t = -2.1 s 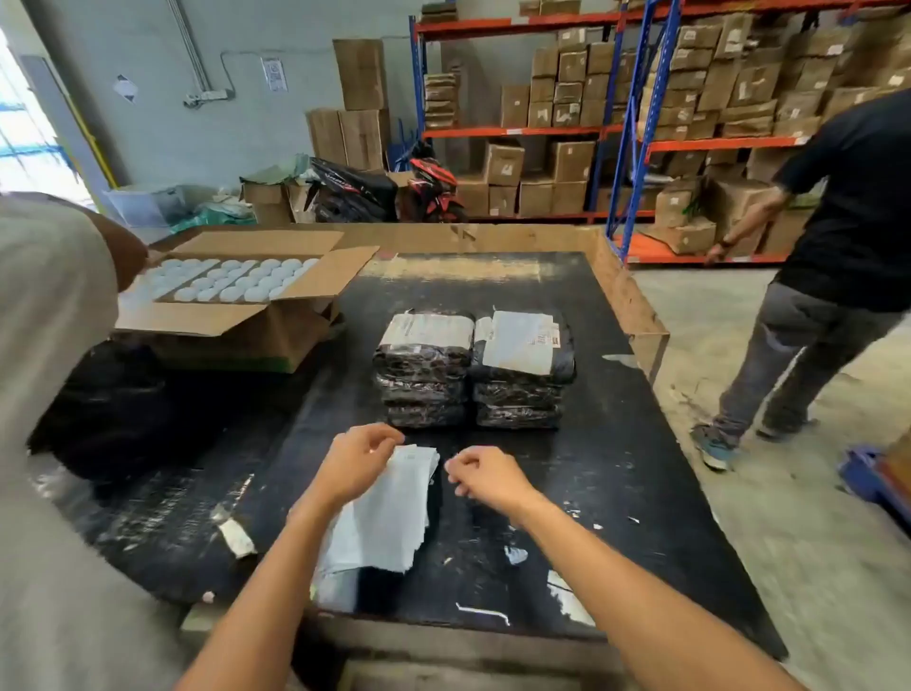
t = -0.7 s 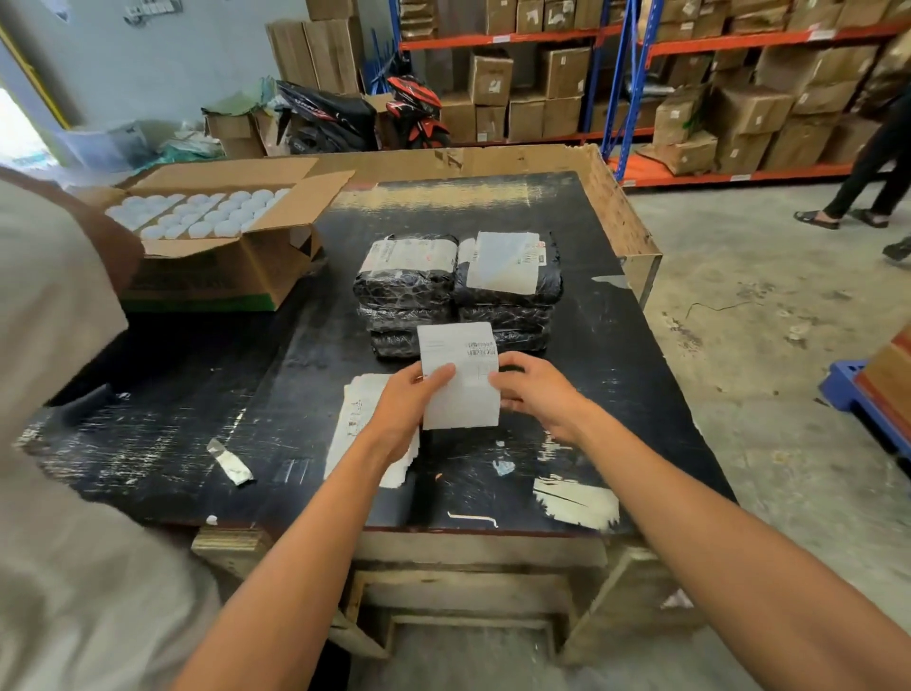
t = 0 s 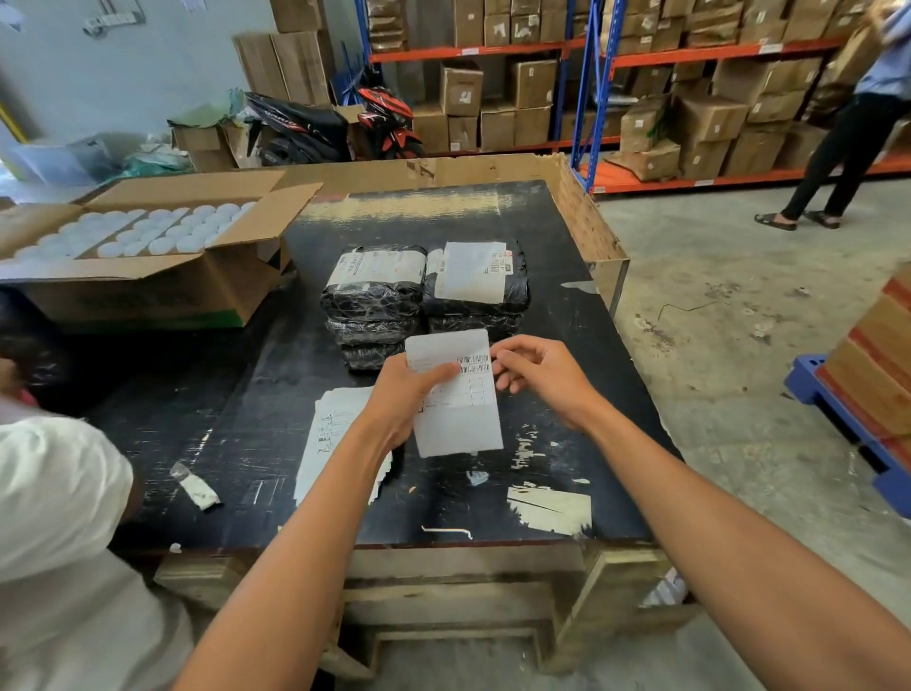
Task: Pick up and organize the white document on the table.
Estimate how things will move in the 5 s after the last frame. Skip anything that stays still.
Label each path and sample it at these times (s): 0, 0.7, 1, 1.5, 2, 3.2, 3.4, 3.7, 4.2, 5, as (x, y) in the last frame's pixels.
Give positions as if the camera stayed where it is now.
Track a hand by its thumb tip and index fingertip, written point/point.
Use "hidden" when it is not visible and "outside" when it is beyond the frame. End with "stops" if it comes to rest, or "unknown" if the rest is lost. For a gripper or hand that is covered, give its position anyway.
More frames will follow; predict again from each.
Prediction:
white printed label: (454, 393) (450, 390) (466, 363) (458, 396) (445, 377) (445, 390) (444, 390) (442, 389) (446, 390) (437, 384)
left hand: (458, 371)/(455, 358) (460, 370)/(459, 354) (454, 374)/(452, 360) (445, 373)/(447, 355) (451, 351)/(442, 343) (461, 366)/(457, 354) (460, 367)/(457, 353) (458, 366)/(453, 353) (459, 367)/(464, 354) (452, 364)/(448, 350)
right hand: (500, 357)/(488, 356) (490, 337)/(483, 329) (517, 331)/(512, 330) (474, 366)/(470, 363) (475, 366)/(474, 364) (491, 353)/(483, 359) (491, 353)/(482, 356) (486, 356)/(479, 360) (484, 354)/(479, 356) (481, 361)/(476, 364)

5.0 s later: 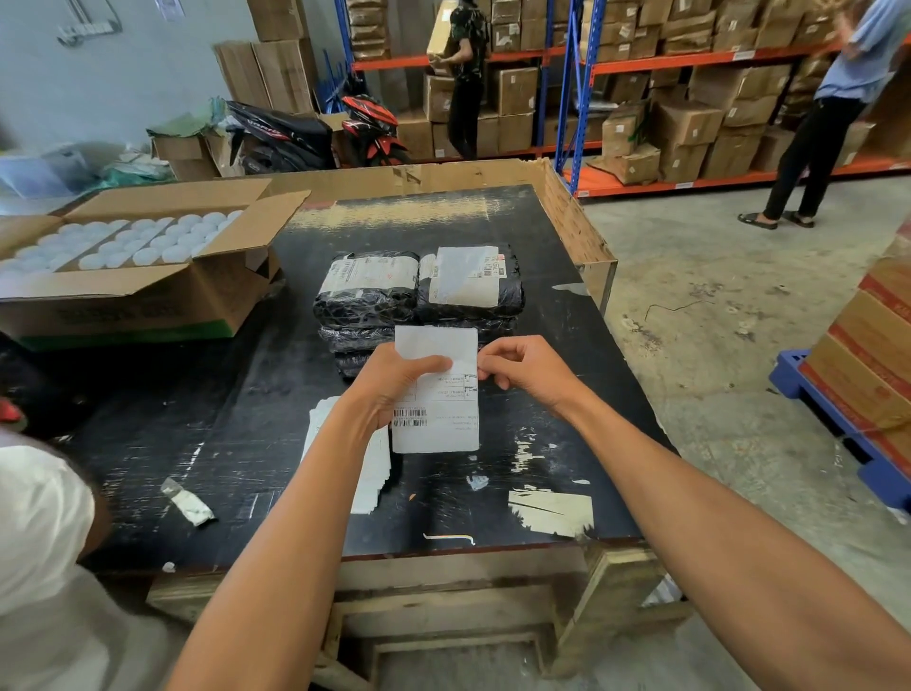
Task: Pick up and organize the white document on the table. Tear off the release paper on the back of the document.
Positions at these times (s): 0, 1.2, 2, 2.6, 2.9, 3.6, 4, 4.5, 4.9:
white printed label: (436, 389) (488, 376) (495, 372) (481, 344) (489, 359) (475, 349) (459, 347) (422, 317) (458, 322)
white release paper: hidden hidden hidden (488, 345) (492, 339) (482, 334) (529, 356) (445, 425) (423, 483)
left hand: (450, 368)/(445, 355) (473, 338)/(465, 332) (462, 346)/(453, 328) (445, 334)/(439, 323) (462, 330)/(454, 316) (448, 332)/(451, 330) (418, 343)/(420, 334) (395, 299)/(402, 296) (412, 298)/(416, 300)
right hand: (479, 364)/(473, 367) (473, 349)/(471, 360) (476, 336)/(475, 348) (501, 332)/(502, 322) (482, 318)/(482, 324) (485, 325)/(495, 335) (559, 368)/(548, 349) (488, 413)/(469, 407) (475, 397)/(473, 386)

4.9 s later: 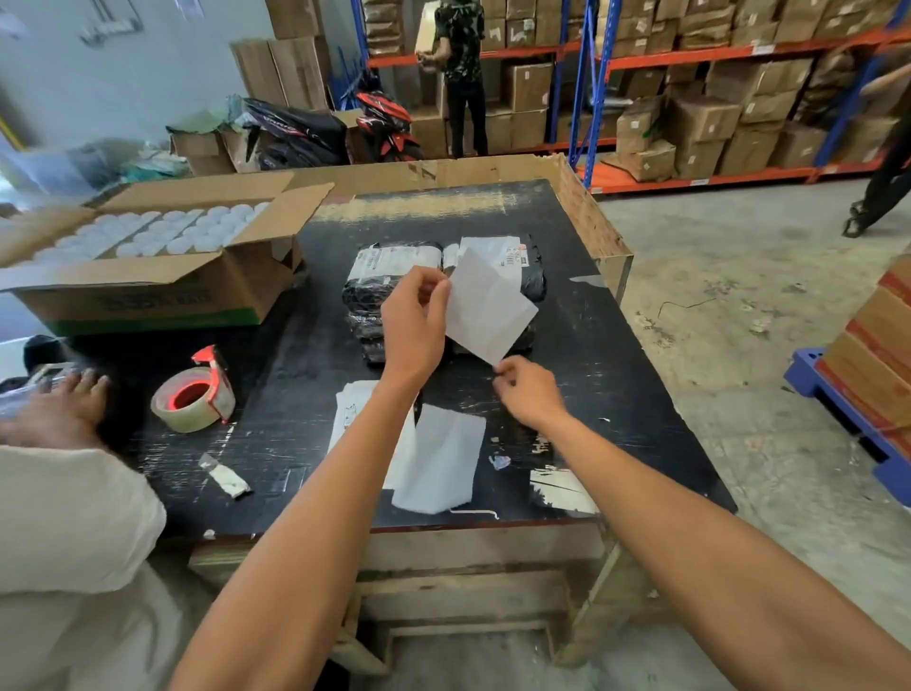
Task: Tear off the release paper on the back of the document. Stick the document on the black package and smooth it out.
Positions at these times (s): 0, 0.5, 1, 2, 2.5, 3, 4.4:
white printed label: (485, 306) (538, 352) (534, 335) (404, 252) (391, 261) (391, 265) (393, 270)
left hand: (441, 283)/(446, 285) (522, 369)/(521, 373) (501, 321)/(497, 322) (375, 252)/(376, 254) (363, 261)/(360, 265) (361, 261)/(362, 266) (369, 256)/(363, 247)
right hand: (497, 381)/(495, 372) (548, 342)/(544, 344) (558, 325)/(555, 314) (430, 243)/(449, 228) (426, 250)/(433, 237) (433, 249)/(431, 245) (394, 263)/(414, 245)

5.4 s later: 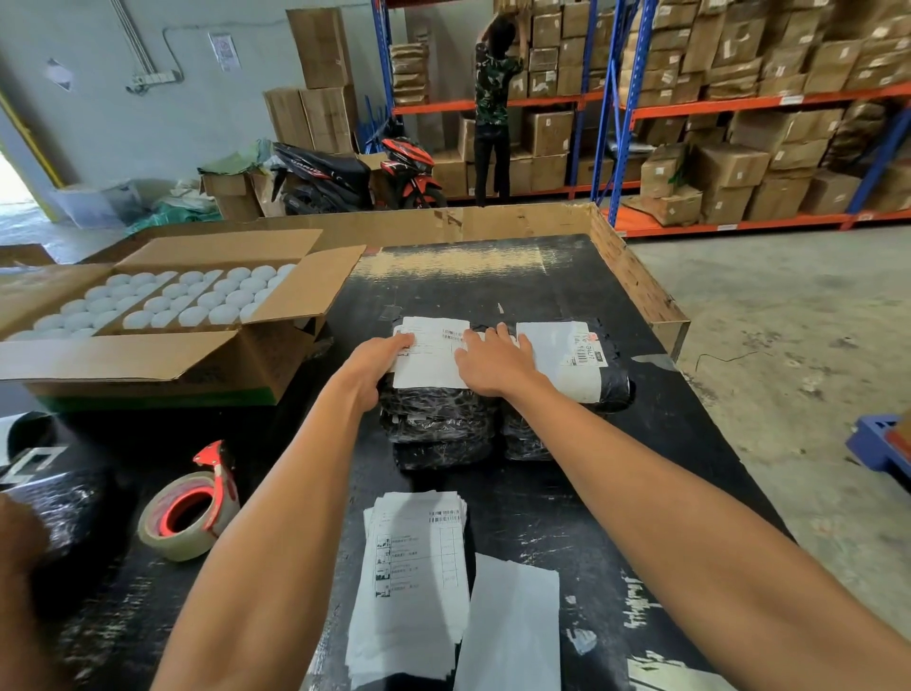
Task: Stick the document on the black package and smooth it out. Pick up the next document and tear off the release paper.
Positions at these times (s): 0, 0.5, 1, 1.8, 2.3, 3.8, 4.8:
white printed label: (431, 353) (419, 345) (501, 282) (687, 424) (654, 413) (677, 420) (677, 420)
black wrapped package: (438, 373) (428, 362) (505, 300) (689, 442) (654, 427) (679, 432) (679, 432)
white printed label: (410, 583) (410, 583) (410, 583) (410, 583) (410, 583) (422, 564) (566, 491)
left hand: (416, 340)/(419, 352) (395, 343)/(403, 350) (426, 318)/(453, 339) (533, 355)/(511, 335) (529, 357)/(511, 336) (403, 528)/(409, 513) (585, 478)/(578, 464)
right hand: (464, 347)/(473, 330) (458, 325)/(474, 329) (534, 282)/(531, 293) (722, 424)/(719, 429) (685, 415)/(708, 405) (460, 522)/(487, 542) (614, 454)/(611, 447)

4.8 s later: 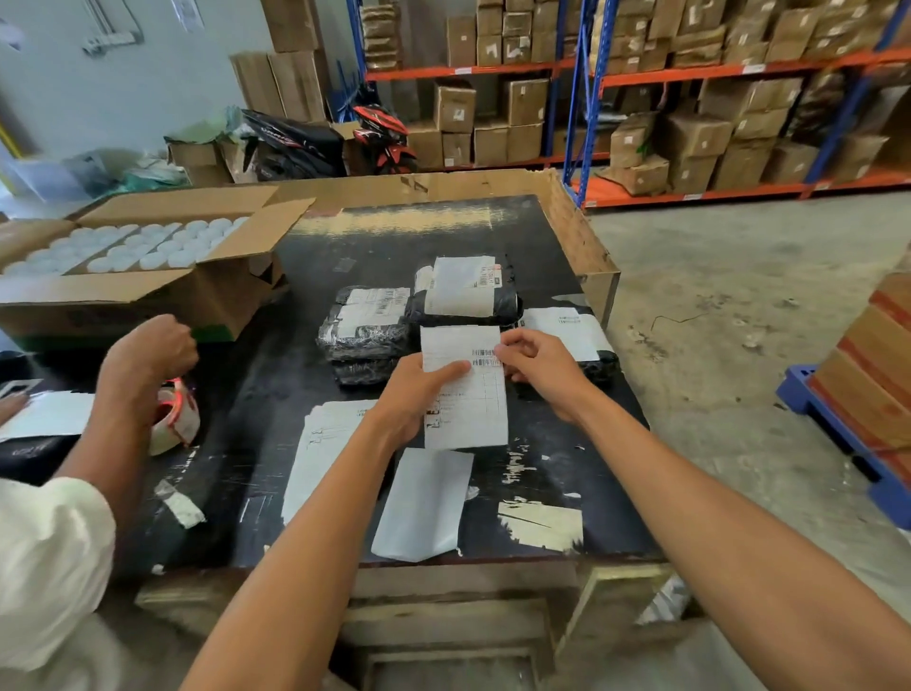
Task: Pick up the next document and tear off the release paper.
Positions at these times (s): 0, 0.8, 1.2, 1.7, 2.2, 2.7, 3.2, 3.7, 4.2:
white printed label: (464, 386) (455, 395) (453, 399) (465, 394) (495, 399) (505, 376) (494, 365) (481, 363) (441, 324)
white release paper: hidden hidden hidden hidden hidden hidden (496, 351) (500, 369) (547, 382)
left hand: (469, 366)/(468, 359) (463, 361)/(459, 354) (464, 367)/(460, 359) (470, 366)/(460, 347) (484, 344)/(477, 351) (472, 342)/(477, 340) (467, 336)/(470, 335) (440, 347)/(445, 338) (400, 313)/(396, 306)
right hand: (495, 350)/(495, 346) (495, 360)/(488, 366) (492, 365)/(487, 372) (489, 362)/(487, 368) (484, 359)/(480, 369) (499, 355)/(495, 363) (503, 338)/(503, 344) (536, 370)/(519, 362) (566, 385)/(584, 382)

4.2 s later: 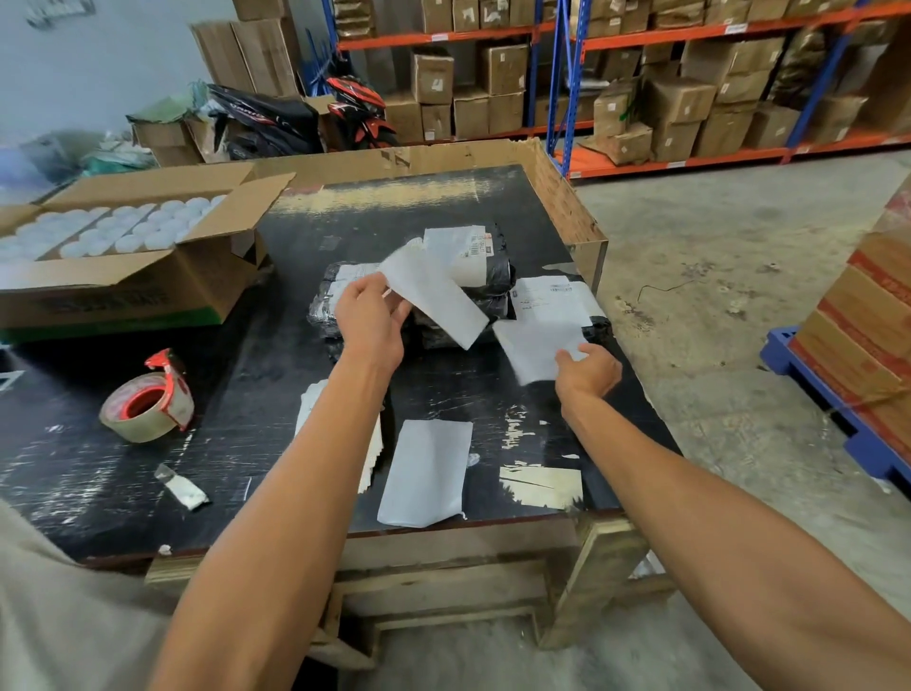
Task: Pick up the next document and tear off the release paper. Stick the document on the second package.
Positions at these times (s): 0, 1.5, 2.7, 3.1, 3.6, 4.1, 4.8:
white printed label: (434, 295) (478, 304) (376, 293) (340, 273) (348, 281) (347, 287) (356, 293)
white release paper: (541, 349) (435, 432) stops
left hand: (392, 285)/(388, 278) (436, 282)/(444, 288) (340, 296)/(343, 296) (313, 280)/(306, 272) (322, 283)/(316, 276) (319, 284)/(322, 287) (339, 271)/(340, 263)
right hand: (560, 352)/(577, 348) (512, 314)/(504, 307) (415, 285)/(422, 277) (387, 284)/(375, 291) (387, 286)/(385, 282) (383, 291)/(382, 287) (375, 274)/(382, 257)

